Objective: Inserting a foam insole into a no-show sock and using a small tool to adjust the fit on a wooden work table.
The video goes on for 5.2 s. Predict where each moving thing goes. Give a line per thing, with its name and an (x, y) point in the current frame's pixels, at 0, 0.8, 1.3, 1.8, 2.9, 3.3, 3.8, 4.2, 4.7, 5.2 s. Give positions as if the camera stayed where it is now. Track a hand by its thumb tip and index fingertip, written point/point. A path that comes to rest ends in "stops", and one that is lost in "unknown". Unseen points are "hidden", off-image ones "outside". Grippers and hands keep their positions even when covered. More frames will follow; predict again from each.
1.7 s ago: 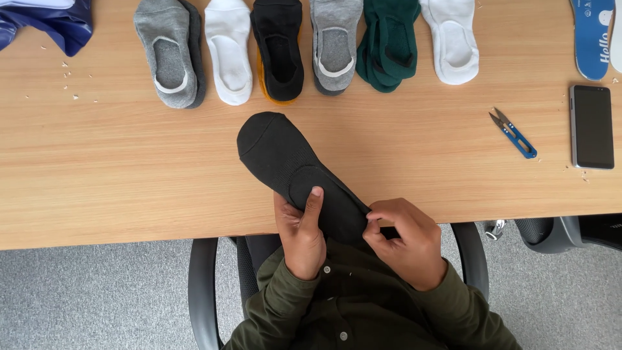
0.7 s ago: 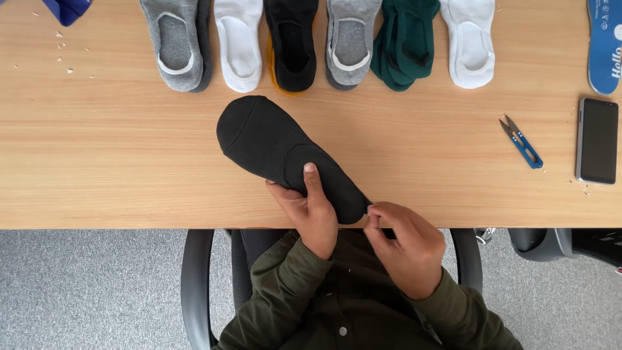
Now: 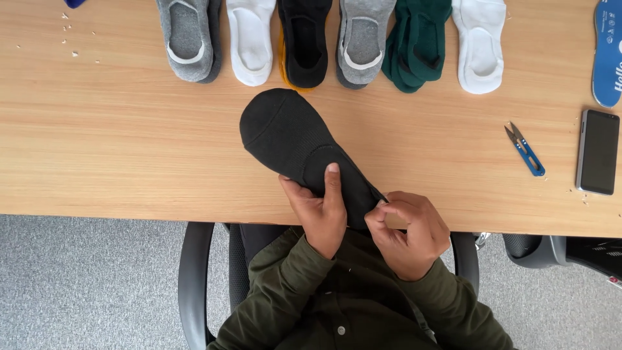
black no-show sock with insole: (311, 158) (303, 157) (314, 147) (366, 157) (368, 168) (357, 170) (357, 169) (362, 166) (361, 167) (356, 171)
left hand: (330, 165)/(305, 152) (329, 160)/(297, 154) (339, 158)/(312, 139) (344, 176)/(360, 167) (343, 194)/(344, 179) (340, 205)/(345, 203) (356, 228)/(353, 228) (364, 245)/(359, 244) (364, 240)/(363, 240) (363, 238)/(360, 238)
right hand: (387, 195)/(383, 207) (370, 218)/(361, 219) (392, 180)/(391, 171) (376, 191)/(365, 186) (374, 190)/(374, 181) (367, 187)/(370, 177) (368, 182)/(371, 176) (371, 183)/(374, 176) (370, 184)/(375, 179) (368, 178)/(369, 180)

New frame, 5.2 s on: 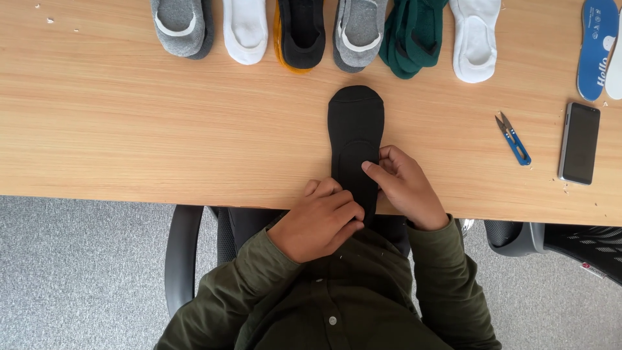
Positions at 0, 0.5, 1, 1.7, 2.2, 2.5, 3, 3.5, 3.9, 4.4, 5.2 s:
black no-show sock with insole: (355, 156) (356, 161) (360, 171) (359, 173) (360, 172) (361, 171) (367, 173) (362, 171) (359, 173) (359, 174) (365, 170)
left hand: (360, 222)/(357, 222) (357, 228)/(348, 221) (338, 210)/(333, 210) (337, 207)/(334, 209) (341, 215)/(329, 217) (340, 204)/(341, 192) (335, 211)/(331, 190) (339, 202)/(342, 205) (331, 200)/(335, 206) (338, 197)/(336, 195) (354, 235)/(350, 209)
right hand: (366, 163)/(367, 165) (391, 166)/(382, 158) (386, 181)/(369, 173) (384, 185)/(366, 176) (390, 180)/(369, 173) (389, 179)/(371, 174) (394, 175)/(395, 157) (373, 200)/(364, 192) (372, 198)/(367, 194) (373, 189)/(372, 181) (362, 176)/(378, 141)

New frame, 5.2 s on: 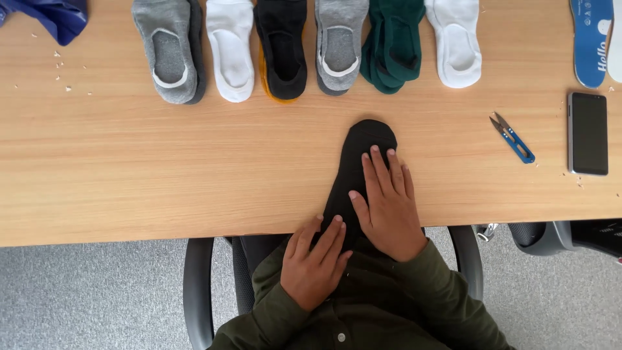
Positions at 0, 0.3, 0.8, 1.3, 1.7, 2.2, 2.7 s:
black no-show sock with insole: (356, 187) (354, 184) (355, 185) (358, 188) (343, 191) (317, 191) (323, 182)
left hand: (352, 252)/(345, 227) (345, 246)/(348, 232) (348, 256)/(350, 230) (363, 259)/(360, 228) (321, 170)/(329, 166) (337, 174)/(281, 121) (289, 144)/(304, 124)
right hand: (353, 193)/(364, 157) (352, 192)/(362, 151) (395, 171)/(371, 153) (368, 146)/(387, 129) (352, 171)/(358, 149) (322, 241)/(327, 198) (337, 238)/(332, 234)

